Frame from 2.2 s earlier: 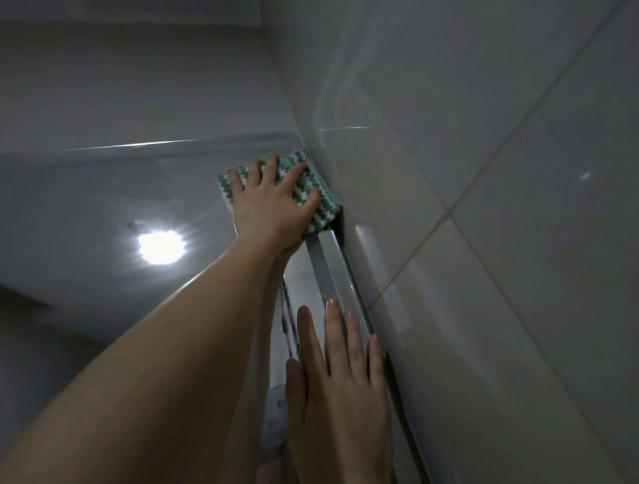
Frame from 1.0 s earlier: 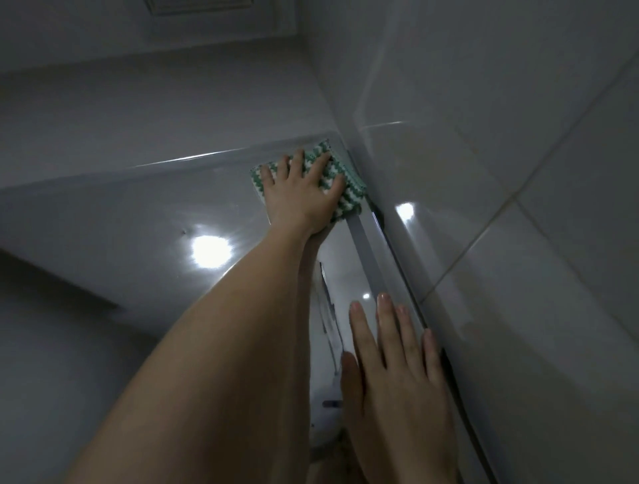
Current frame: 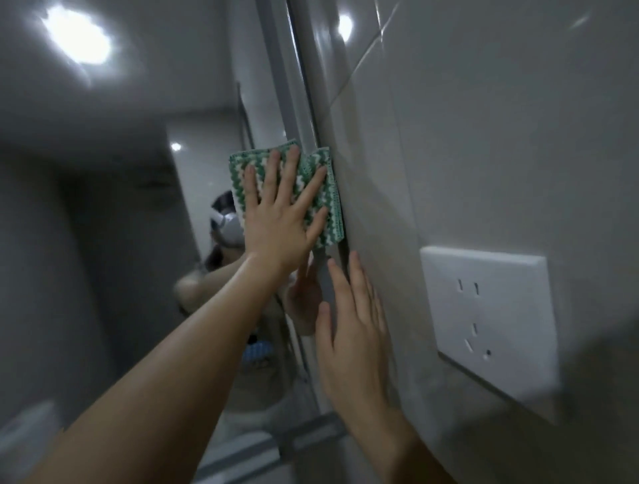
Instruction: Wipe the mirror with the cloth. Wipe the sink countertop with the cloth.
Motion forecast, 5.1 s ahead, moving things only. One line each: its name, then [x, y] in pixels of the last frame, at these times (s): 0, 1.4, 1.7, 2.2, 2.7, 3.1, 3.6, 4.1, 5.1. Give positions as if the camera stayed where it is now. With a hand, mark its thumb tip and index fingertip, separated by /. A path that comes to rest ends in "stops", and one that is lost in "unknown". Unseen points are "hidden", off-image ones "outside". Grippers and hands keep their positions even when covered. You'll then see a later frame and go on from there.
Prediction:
green and white striped cloth: [287, 198] [311, 421] [295, 477] outside hidden hidden hidden hidden hidden
left hand: [325, 206]/[320, 163] [310, 443]/[329, 395] outside outside unknown
right hand: [322, 300]/[327, 253] outside/[374, 447] outside/[382, 446] outside outside unknown

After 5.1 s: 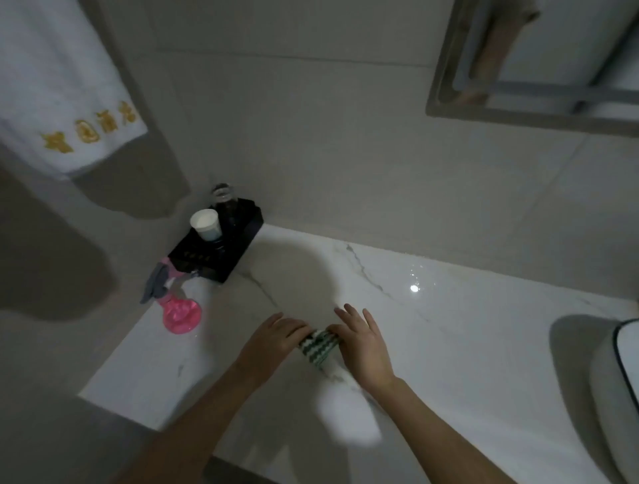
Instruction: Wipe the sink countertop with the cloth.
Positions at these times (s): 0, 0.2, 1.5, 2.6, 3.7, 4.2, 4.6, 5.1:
green and white striped cloth: [318, 345] [312, 366] [307, 387] [305, 393] [306, 403] [305, 404] [306, 399] [306, 396]
left hand: [292, 340]/[307, 327] [291, 370]/[302, 368] [300, 427]/[306, 407] [291, 420]/[293, 420] [291, 405]/[288, 372] [300, 422]/[282, 386] [306, 428]/[293, 394] [317, 473]/[310, 426]
right hand: [345, 343]/[332, 337] [326, 385]/[322, 374] [339, 389]/[342, 361] [337, 375]/[339, 372] [311, 382]/[311, 351] [306, 397]/[310, 373] [311, 411]/[310, 380] [335, 424]/[326, 402]

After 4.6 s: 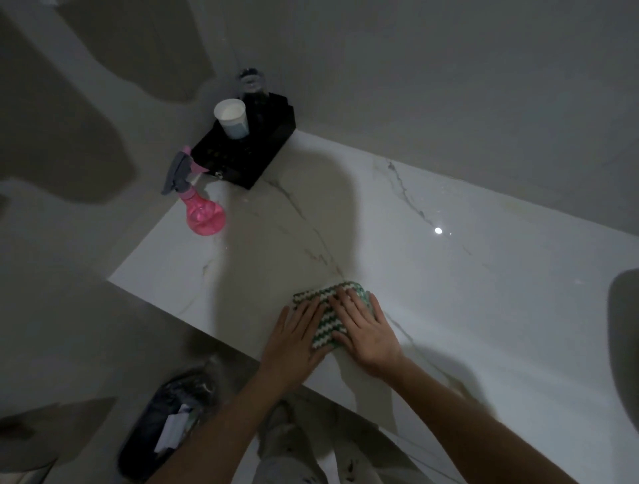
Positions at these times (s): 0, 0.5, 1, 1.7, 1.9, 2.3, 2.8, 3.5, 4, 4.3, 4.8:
green and white striped cloth: [330, 313] [330, 311] [330, 310] [257, 256] [213, 254] [192, 250] [188, 278] [195, 285] [192, 287] [196, 283] [191, 291]
left hand: [329, 339]/[317, 308] [334, 379]/[332, 338] [324, 352]/[326, 338] [221, 247]/[225, 245] [179, 243]/[180, 237] [159, 250]/[164, 246] [150, 305]/[161, 295] [191, 273]/[202, 251] [190, 269]/[196, 257] [189, 270]/[187, 243] [189, 270]/[203, 257]
right hand: [335, 324]/[336, 297] [358, 340]/[350, 319] [365, 326]/[350, 317] [290, 262]/[281, 250] [244, 236]/[237, 233] [213, 277]/[204, 265] [193, 311]/[188, 308] [214, 271]/[220, 269] [217, 271]/[220, 269] [220, 277]/[227, 276] [201, 280]/[206, 286]

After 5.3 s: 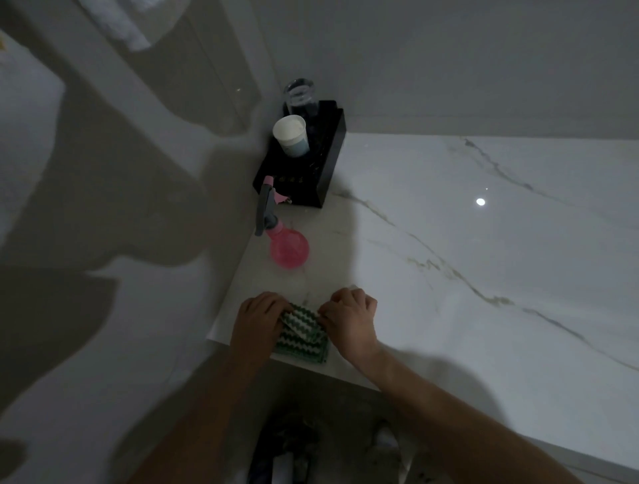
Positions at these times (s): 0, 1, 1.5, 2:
green and white striped cloth: [301, 333] [303, 329] [302, 323] [298, 320]
left hand: [278, 319]/[287, 308] [289, 304]/[295, 290] [311, 330]/[285, 302] [309, 353]/[296, 313]
right hand: [321, 312]/[325, 317] [316, 322]/[314, 305] [327, 316]/[317, 305] [342, 293]/[334, 294]

